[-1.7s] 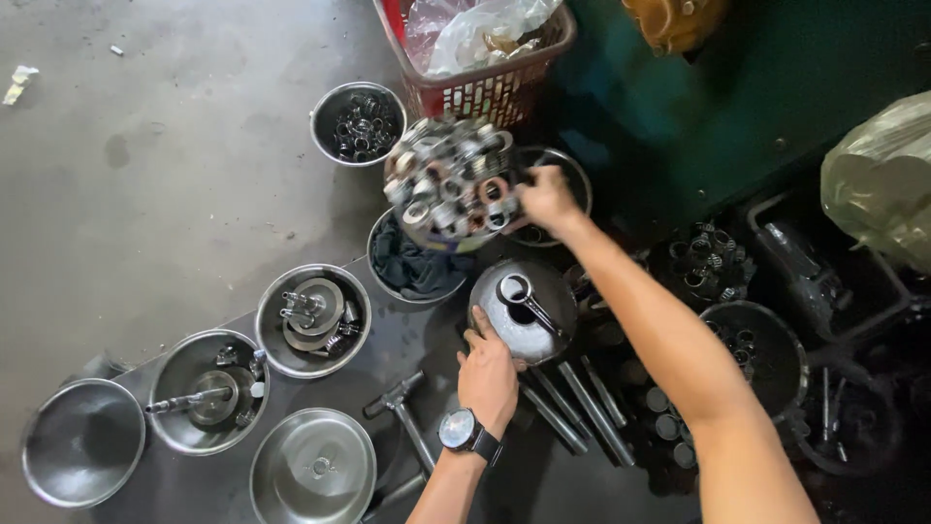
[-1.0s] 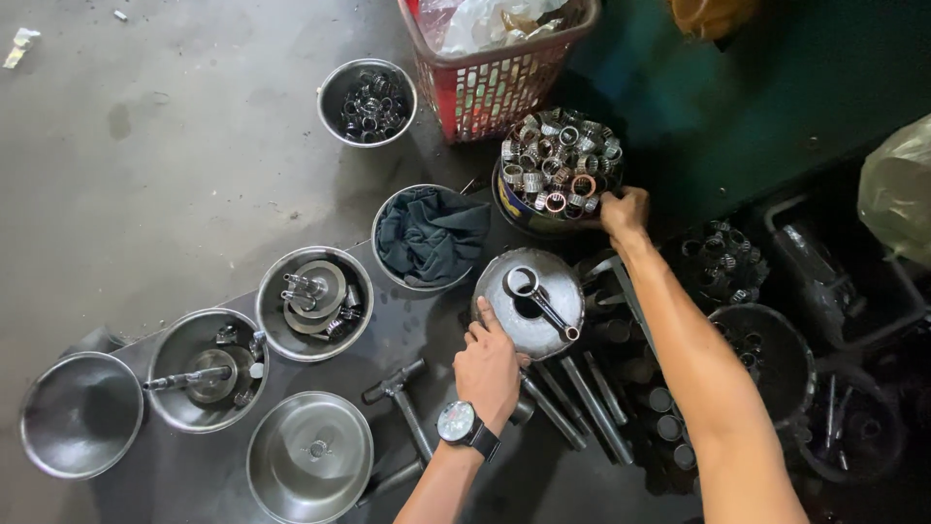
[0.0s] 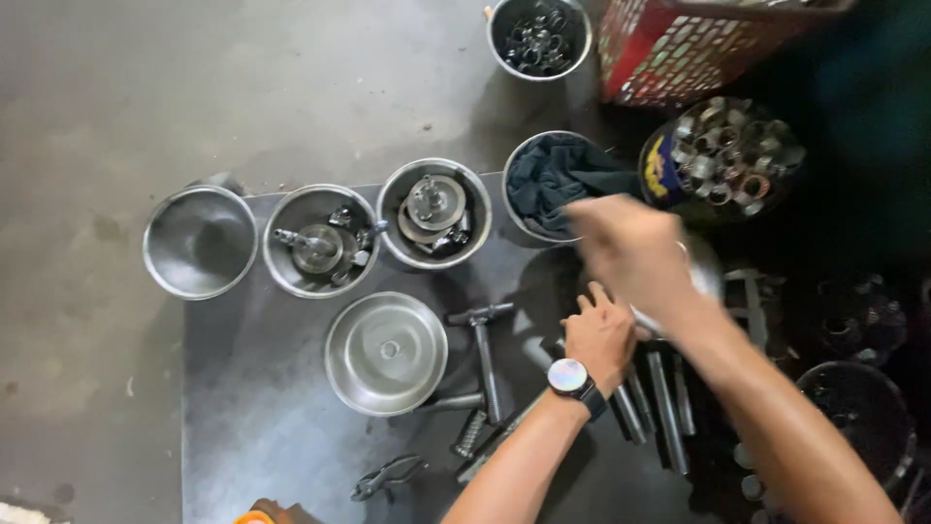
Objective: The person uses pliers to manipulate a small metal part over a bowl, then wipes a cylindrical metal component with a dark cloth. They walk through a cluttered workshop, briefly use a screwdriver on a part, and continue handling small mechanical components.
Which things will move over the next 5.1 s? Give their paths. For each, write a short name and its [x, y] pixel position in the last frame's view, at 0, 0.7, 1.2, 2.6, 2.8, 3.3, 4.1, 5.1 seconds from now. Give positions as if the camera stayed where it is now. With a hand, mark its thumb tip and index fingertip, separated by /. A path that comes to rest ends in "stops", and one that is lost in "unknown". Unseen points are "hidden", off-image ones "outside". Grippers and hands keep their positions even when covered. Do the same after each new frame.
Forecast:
shallow steel pan lid: [386, 352] [395, 350] [691, 88] [722, 118] stops
small needle bearing cage: [388, 351] [386, 292] [455, 245] [635, 277] [632, 265] stops
cylindrical steel crank pin: hidden hidden hidden hidden hidden hidden [459, 188] [316, 354]
left hand: [641, 335]/[616, 297] [389, 289]/[390, 281] [453, 255]/[443, 218] [619, 298]/[639, 257] [603, 296]/[620, 240] [400, 361]/[423, 319] [359, 350]/[357, 309] [293, 388]/[269, 346]
right hand: [581, 226]/[572, 208] [444, 377]/[444, 369] [739, 184]/[730, 185] [732, 207]/[730, 204] [768, 198]/[786, 193] [470, 202]/[464, 155] [464, 210]/[459, 163] [343, 370]/[341, 323]

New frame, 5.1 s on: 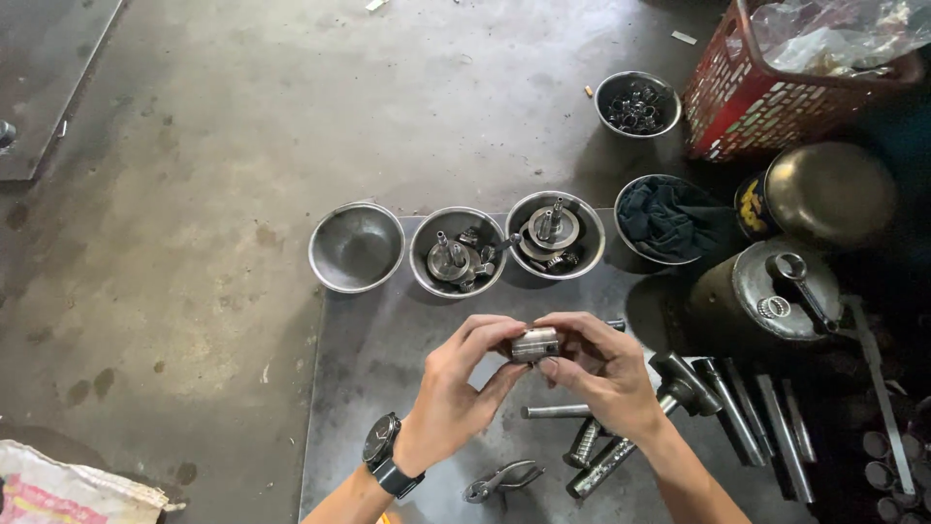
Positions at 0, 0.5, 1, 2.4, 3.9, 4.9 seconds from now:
cylindrical steel crank pin: [534, 345] [530, 356] [542, 376] [555, 306] [525, 333] [454, 355]
left hand: [524, 370]/[521, 326] [520, 380]/[515, 337] [524, 388]/[528, 349] [524, 333]/[533, 280] [520, 350]/[522, 315] [450, 362]/[461, 346]
right hand: [545, 366]/[539, 326] [536, 384]/[536, 331] [546, 352]/[544, 354] [568, 335]/[573, 263] [525, 359]/[539, 318] [716, 167]/[724, 161]

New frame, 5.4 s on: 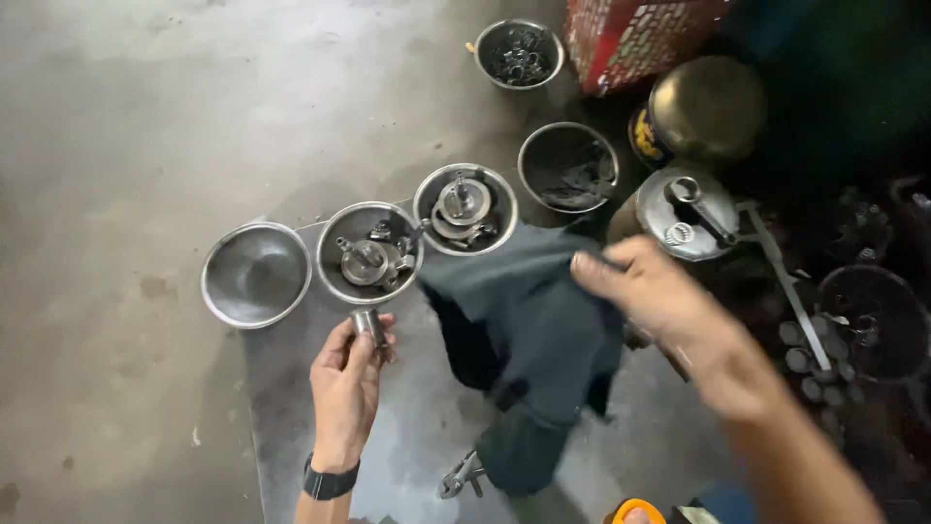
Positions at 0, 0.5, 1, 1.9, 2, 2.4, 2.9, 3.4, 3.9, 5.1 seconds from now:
cylindrical steel crank pin: [368, 327] [433, 344] [453, 354] [484, 369] [483, 369] [486, 372] [489, 374] [492, 376] [483, 368] [477, 380]
dark teal cloth: [527, 342] [495, 343] [479, 362] [488, 390] [485, 392] [473, 404] [477, 393] [477, 398] [476, 368] [475, 370]
left hand: [369, 337]/[375, 315] [436, 363]/[429, 325] [477, 388]/[474, 356] [479, 395]/[482, 355] [487, 398]/[484, 361] [470, 391]/[460, 364] [479, 395]/[468, 369] [481, 384]/[472, 373] [497, 384]/[479, 354] [481, 393]/[475, 366]
right hand: [576, 266]/[574, 291] [543, 344]/[527, 319] [506, 372]/[492, 353] [509, 360]/[496, 351] [499, 358]/[496, 344] [494, 387]/[473, 365] [492, 377]/[489, 367] [502, 372]/[496, 372] [514, 368]/[501, 358] [506, 362]/[496, 352]

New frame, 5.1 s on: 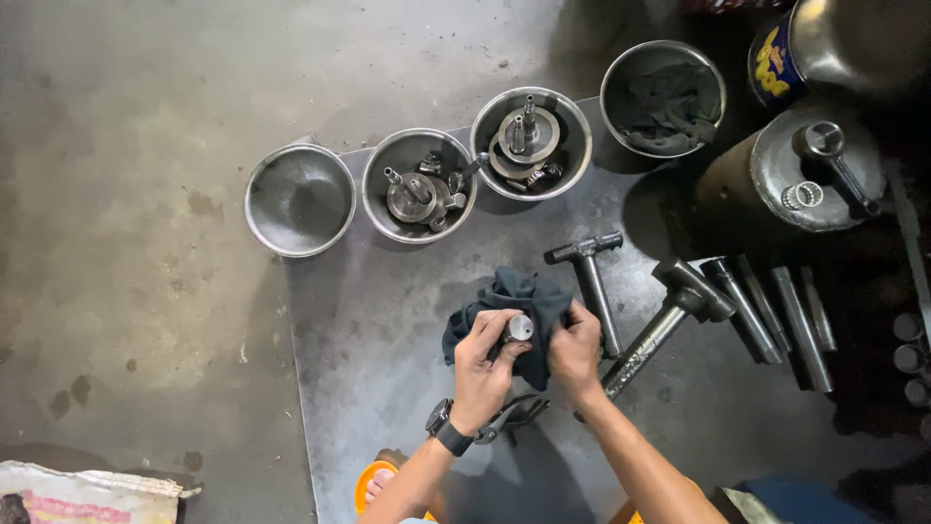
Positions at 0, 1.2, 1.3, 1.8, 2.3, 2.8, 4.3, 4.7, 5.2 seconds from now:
cylindrical steel crank pin: [519, 329] [506, 339] [513, 342] [511, 336] [509, 327] [532, 320] [423, 262] [356, 230] hidden
dark teal cloth: [516, 317] [519, 321] [521, 326] [520, 327] [551, 341] [535, 337] [685, 59] [635, 123] [635, 123]
left hand: [522, 342]/[518, 314] [513, 342]/[514, 310] [514, 349]/[521, 316] [512, 345]/[523, 314] [524, 346]/[518, 312] [518, 330]/[517, 314] [415, 282]/[415, 258] [317, 238]/[373, 221] unknown
right hand: [551, 311]/[541, 301] [533, 326]/[526, 319] [533, 322]/[524, 303] [544, 314]/[533, 303] [582, 311]/[570, 331] [546, 332]/[545, 306] [670, 73]/[731, 34] [605, 98]/[590, 47] unknown

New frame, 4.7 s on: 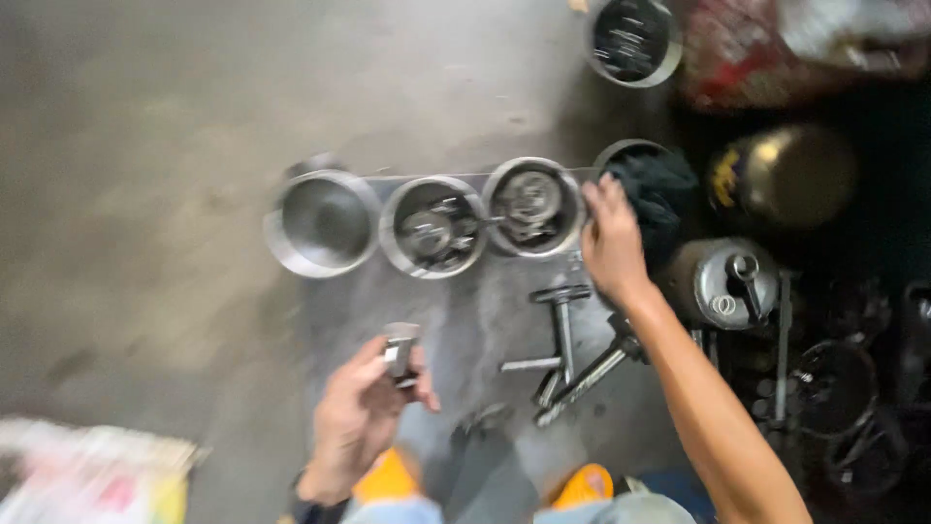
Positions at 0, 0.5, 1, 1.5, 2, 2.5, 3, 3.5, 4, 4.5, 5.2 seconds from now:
cylindrical steel crank pin: [400, 354] hidden hidden hidden hidden outside outside outside outside outside outside

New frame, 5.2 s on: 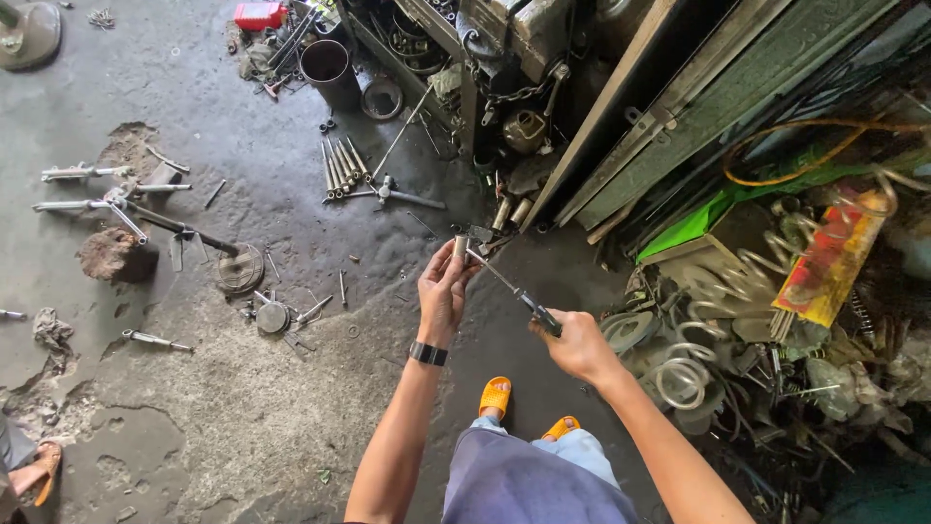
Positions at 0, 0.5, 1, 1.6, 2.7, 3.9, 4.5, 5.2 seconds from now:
cylindrical steel crank pin: [460, 249] [446, 251] [451, 249] [450, 241] [383, 267] hidden [640, 491] outside
air blow gun with coiled hose: [535, 310] [523, 310] [526, 304] [526, 300] [518, 259] hidden hidden hidden
left hand: [455, 259]/[455, 239] [442, 262]/[440, 240] [449, 257]/[445, 236] [457, 253]/[443, 228] [393, 282]/[368, 256] outside [655, 485]/[640, 478] outside
right hand: [533, 326]/[537, 324] [523, 329]/[527, 326] [525, 324]/[537, 333] [520, 325]/[524, 314] [505, 276]/[514, 252] outside [643, 474]/[659, 495] outside

